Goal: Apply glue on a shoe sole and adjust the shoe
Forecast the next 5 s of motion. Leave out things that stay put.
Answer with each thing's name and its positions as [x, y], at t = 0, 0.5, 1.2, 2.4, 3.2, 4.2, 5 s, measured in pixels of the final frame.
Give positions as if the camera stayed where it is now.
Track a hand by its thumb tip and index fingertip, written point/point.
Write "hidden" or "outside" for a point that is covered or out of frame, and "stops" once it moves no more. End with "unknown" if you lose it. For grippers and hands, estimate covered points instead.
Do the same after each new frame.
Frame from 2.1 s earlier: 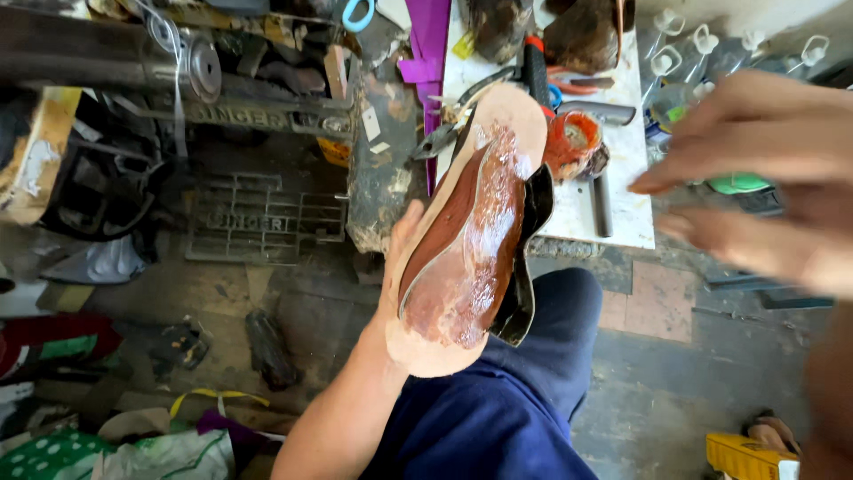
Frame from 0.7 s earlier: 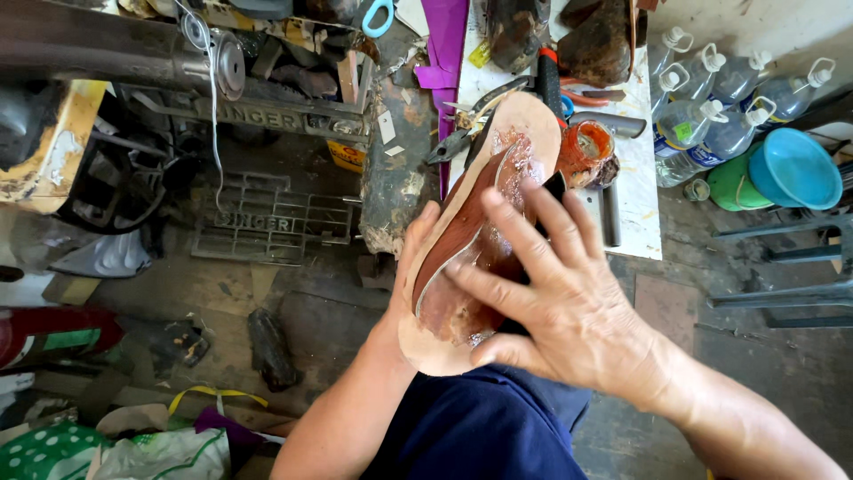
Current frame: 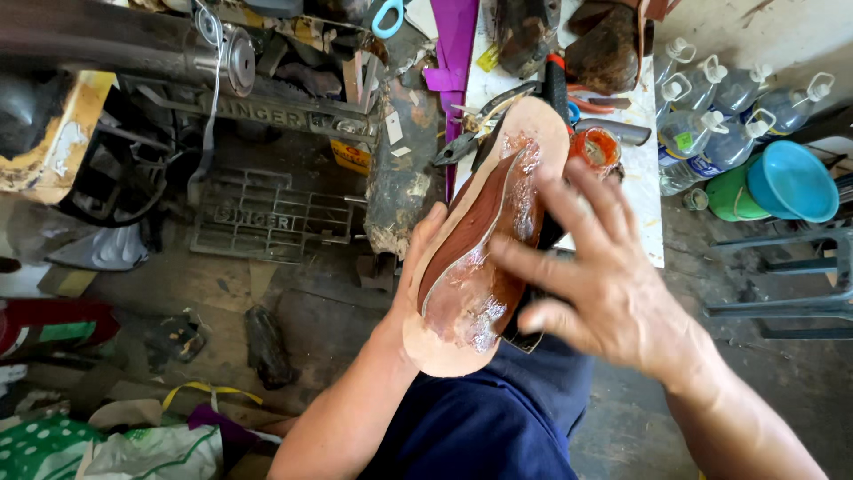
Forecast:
unfinished brown leather shoe on a last: [485, 236] [486, 233] [495, 238] [487, 213] [488, 210] [486, 207] [497, 213]
left hand: [447, 204]/[513, 187] [445, 204]/[511, 207] [448, 208]/[498, 196] [445, 188]/[508, 167] [449, 183]/[510, 166] [446, 193]/[479, 179] [453, 189]/[499, 176]
right hand: [526, 329]/[492, 245] [521, 353]/[482, 269] [596, 216]/[582, 162] [497, 329]/[482, 237] [495, 333]/[482, 250] [486, 370]/[453, 292] [611, 211]/[590, 153]

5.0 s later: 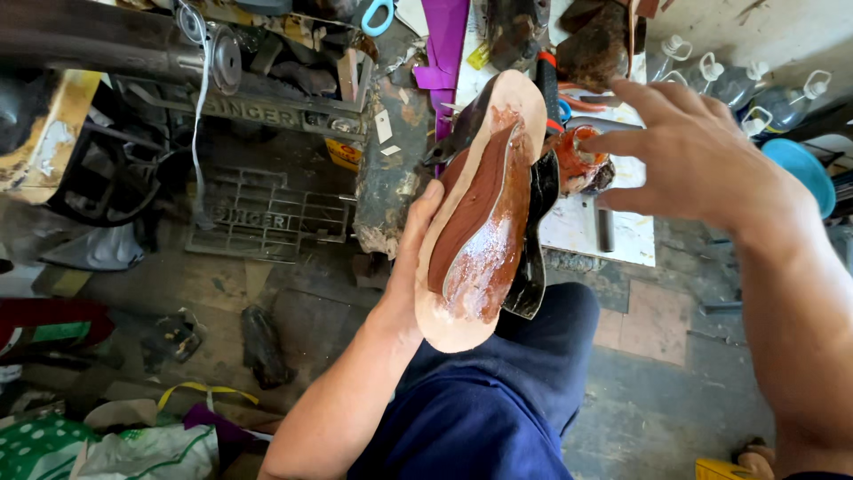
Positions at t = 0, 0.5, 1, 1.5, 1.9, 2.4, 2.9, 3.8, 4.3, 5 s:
left hand: [441, 186]/[488, 174] [441, 180]/[483, 149] [435, 183]/[493, 164] [432, 187]/[480, 174] [436, 178]/[497, 157] [441, 180]/[500, 164] [437, 180]/[501, 168] [439, 182]/[482, 156] [438, 177]/[490, 155] [443, 182]/[496, 168]
right hand: [602, 208]/[580, 150] [623, 172]/[643, 142] [494, 298]/[477, 219] [462, 360]/[444, 288] [488, 294]/[482, 214] [461, 340]/[452, 267] [493, 321]/[469, 241] [574, 213]/[574, 160] [598, 232]/[600, 220] [480, 385]/[463, 300]

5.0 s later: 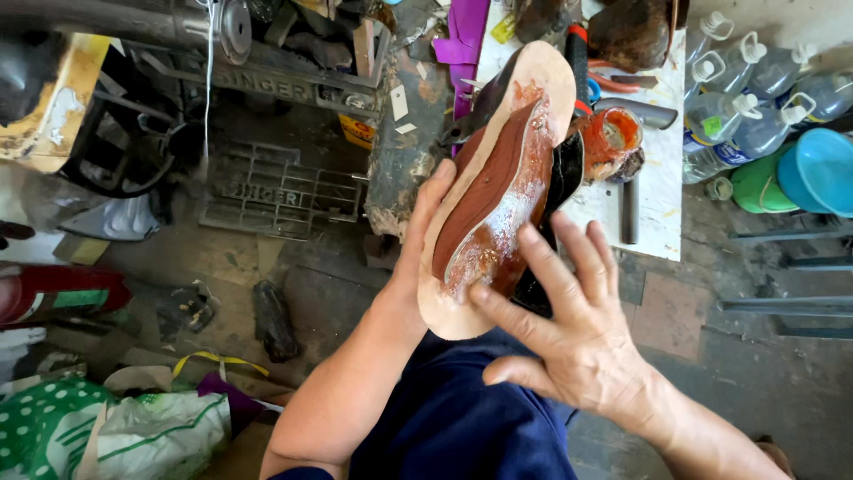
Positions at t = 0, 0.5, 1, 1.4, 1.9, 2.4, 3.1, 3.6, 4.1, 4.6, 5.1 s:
left hand: [461, 165]/[518, 152] [451, 248]/[449, 176] [453, 166]/[520, 164] [448, 181]/[503, 157] [456, 270]/[451, 172] [454, 167]/[502, 150] [455, 164]/[534, 181] [451, 172]/[513, 167] [452, 164]/[519, 161] [464, 249]/[444, 179] [435, 163]/[507, 195]
right hand: [491, 381]/[476, 291] [505, 366]/[485, 270] [477, 393]/[470, 298] [484, 359]/[482, 246] [498, 376]/[475, 289] [595, 204]/[603, 145] [500, 398]/[472, 315] [474, 381]/[436, 301] [496, 380]/[463, 308] [472, 382]/[448, 303] [475, 319]/[468, 311]

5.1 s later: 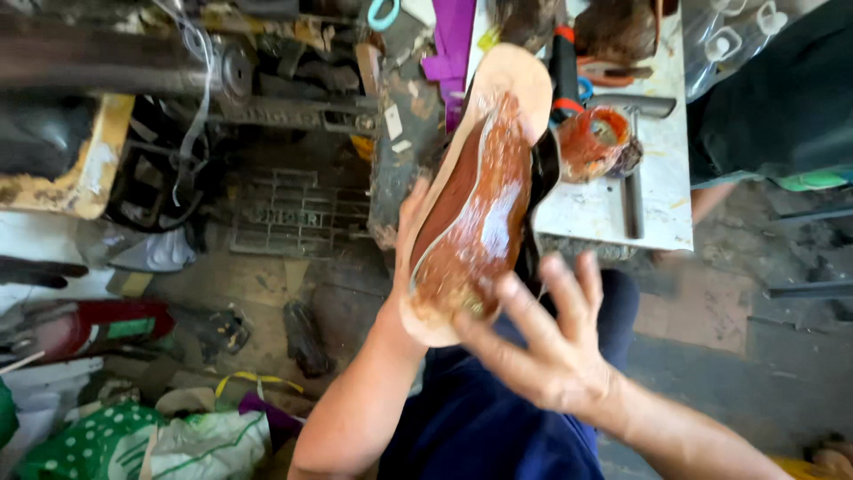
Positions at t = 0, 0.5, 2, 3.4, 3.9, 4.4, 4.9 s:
unfinished brown leather shoe on a last: [477, 197] [469, 302] [469, 324] [447, 316] [477, 210] [420, 230] [427, 179]
left hand: [425, 181]/[498, 205] [410, 282]/[468, 278] [411, 301]/[470, 297] [337, 290]/[349, 275] [525, 340]/[414, 240] [439, 321]/[380, 261] [373, 344]/[331, 223]
right hand: [472, 328]/[461, 321] [544, 266]/[535, 199] [545, 306]/[548, 240] [568, 406]/[608, 237] [469, 328]/[574, 251] [423, 346]/[492, 297] [493, 345]/[503, 303]

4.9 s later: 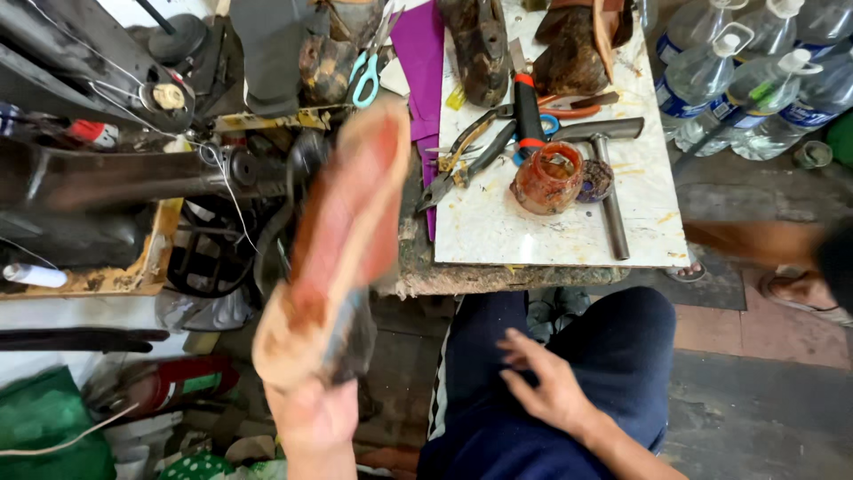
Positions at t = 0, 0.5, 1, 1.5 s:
unfinished brown leather shoe on a last: [333, 251] outside outside outside
left hand: [319, 385]/[297, 286] outside [450, 47]/[405, 8] [495, 193]/[505, 185]
right hand: [506, 375]/[510, 332] [574, 370]/[588, 333] [607, 345]/[633, 316] [687, 254]/[764, 236]

